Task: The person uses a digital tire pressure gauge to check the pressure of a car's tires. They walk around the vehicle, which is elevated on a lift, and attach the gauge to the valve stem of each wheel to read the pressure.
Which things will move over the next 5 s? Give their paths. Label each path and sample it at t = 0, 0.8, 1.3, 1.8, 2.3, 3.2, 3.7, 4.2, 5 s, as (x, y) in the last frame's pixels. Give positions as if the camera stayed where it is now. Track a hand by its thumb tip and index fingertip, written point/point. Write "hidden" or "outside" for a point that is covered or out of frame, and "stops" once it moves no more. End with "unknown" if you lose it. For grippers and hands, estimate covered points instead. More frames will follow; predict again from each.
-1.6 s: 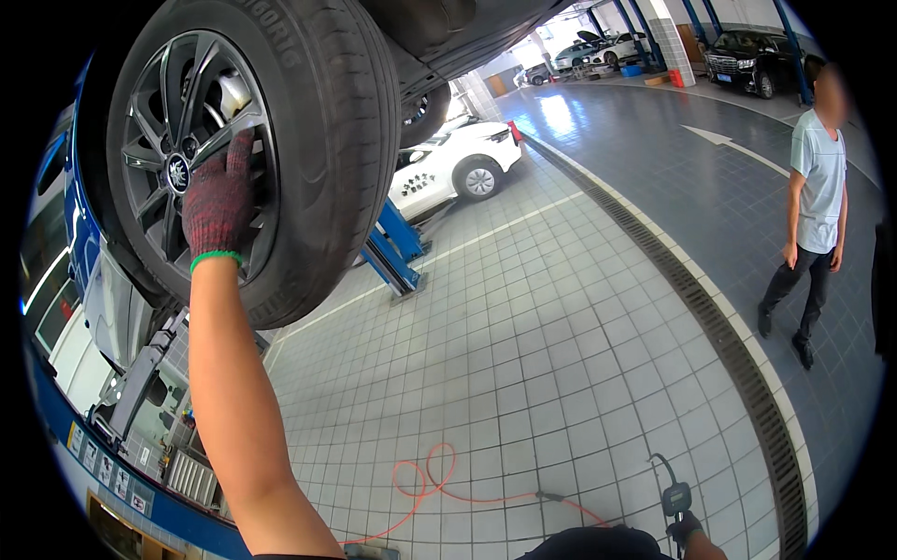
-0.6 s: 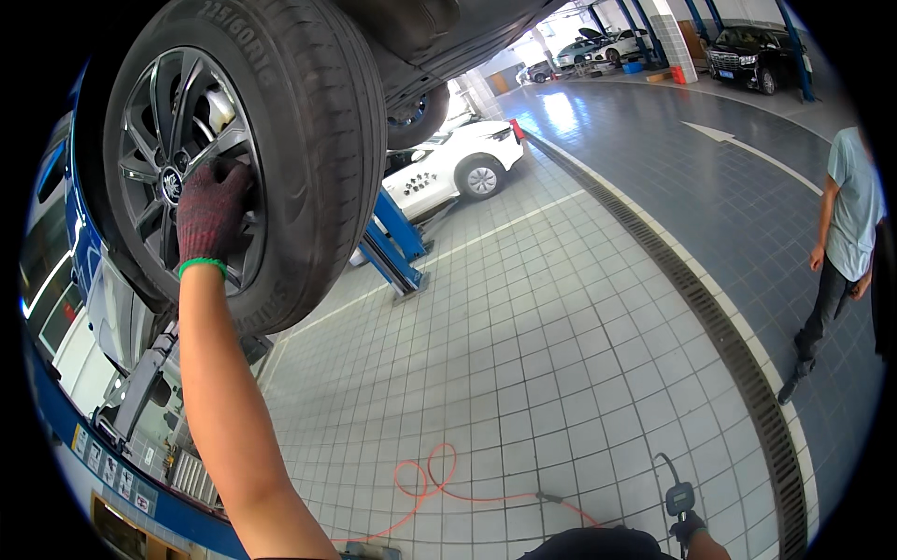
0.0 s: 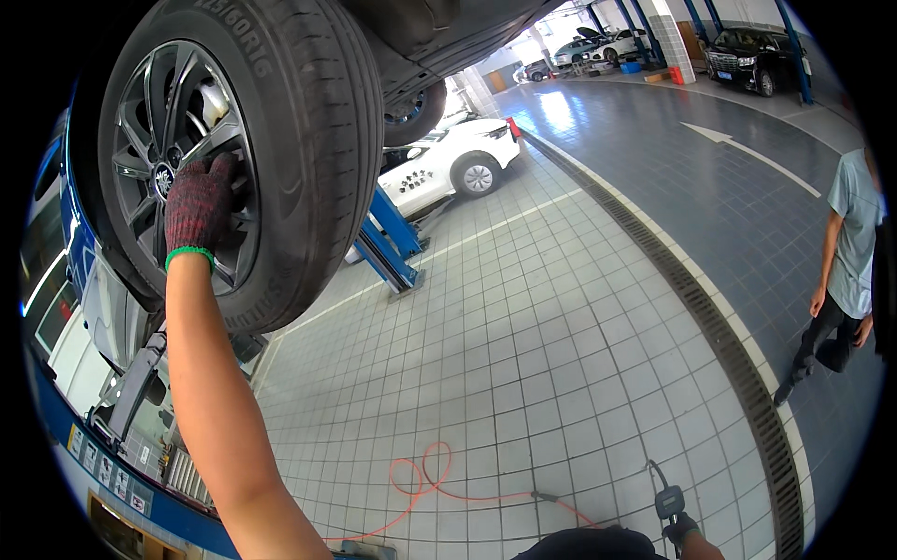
digital tire pressure gauge with hose: (670, 501) (662, 506) (627, 503) (556, 522) (549, 496) (398, 276) (373, 203) stops
left hand: (229, 171)/(224, 160) (285, 369)/(292, 370) (496, 550)/(500, 541) (497, 529)/(501, 510) (481, 542)/(488, 536) (244, 246)/(243, 235) (225, 176)/(226, 168) (225, 170)/(224, 163) (231, 168)/(228, 162)
right hand: (661, 533)/(675, 519) (653, 537)/(667, 524) (641, 526)/(641, 505) (582, 532)/(573, 516) (544, 533)/(551, 510) (388, 386)/(398, 338) (355, 309)/(390, 272) (362, 289)/(393, 257) (358, 269)/(388, 240)

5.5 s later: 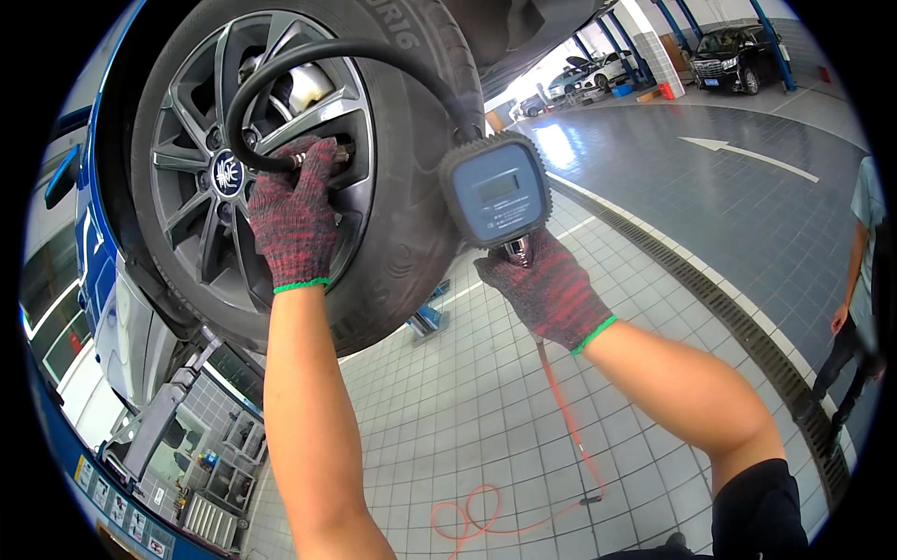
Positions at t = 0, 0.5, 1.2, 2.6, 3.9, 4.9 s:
digital tire pressure gauge with hose: (496, 190) (493, 190) (541, 264) (720, 497) (725, 491) (723, 499)
left hand: (329, 148)/(318, 146) (326, 149)/(316, 148) (374, 269)/(363, 264) (438, 408)/(436, 407) (328, 142)/(310, 166) (330, 145)/(306, 158)
right hand: (480, 264)/(499, 244) (480, 266)/(504, 246) (537, 330)/(548, 294) (724, 522)/(730, 506) stops

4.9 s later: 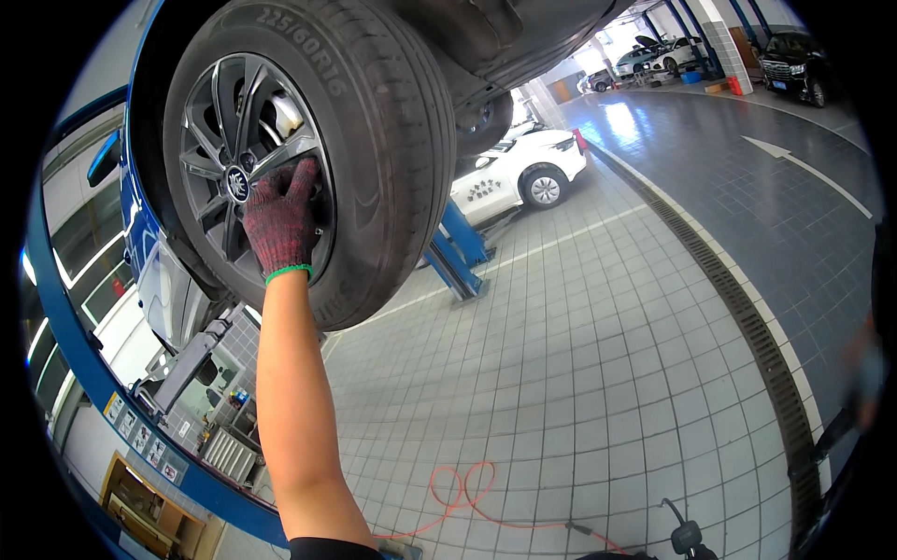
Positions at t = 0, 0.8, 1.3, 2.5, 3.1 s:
digital tire pressure gauge with hose: (687, 538) (670, 508) (680, 516) (681, 528) (680, 530)
left hand: (313, 165)/(300, 171) (318, 193)/(301, 174) (291, 175)/(296, 168) (321, 176)/(315, 167) (319, 172)/(311, 170)

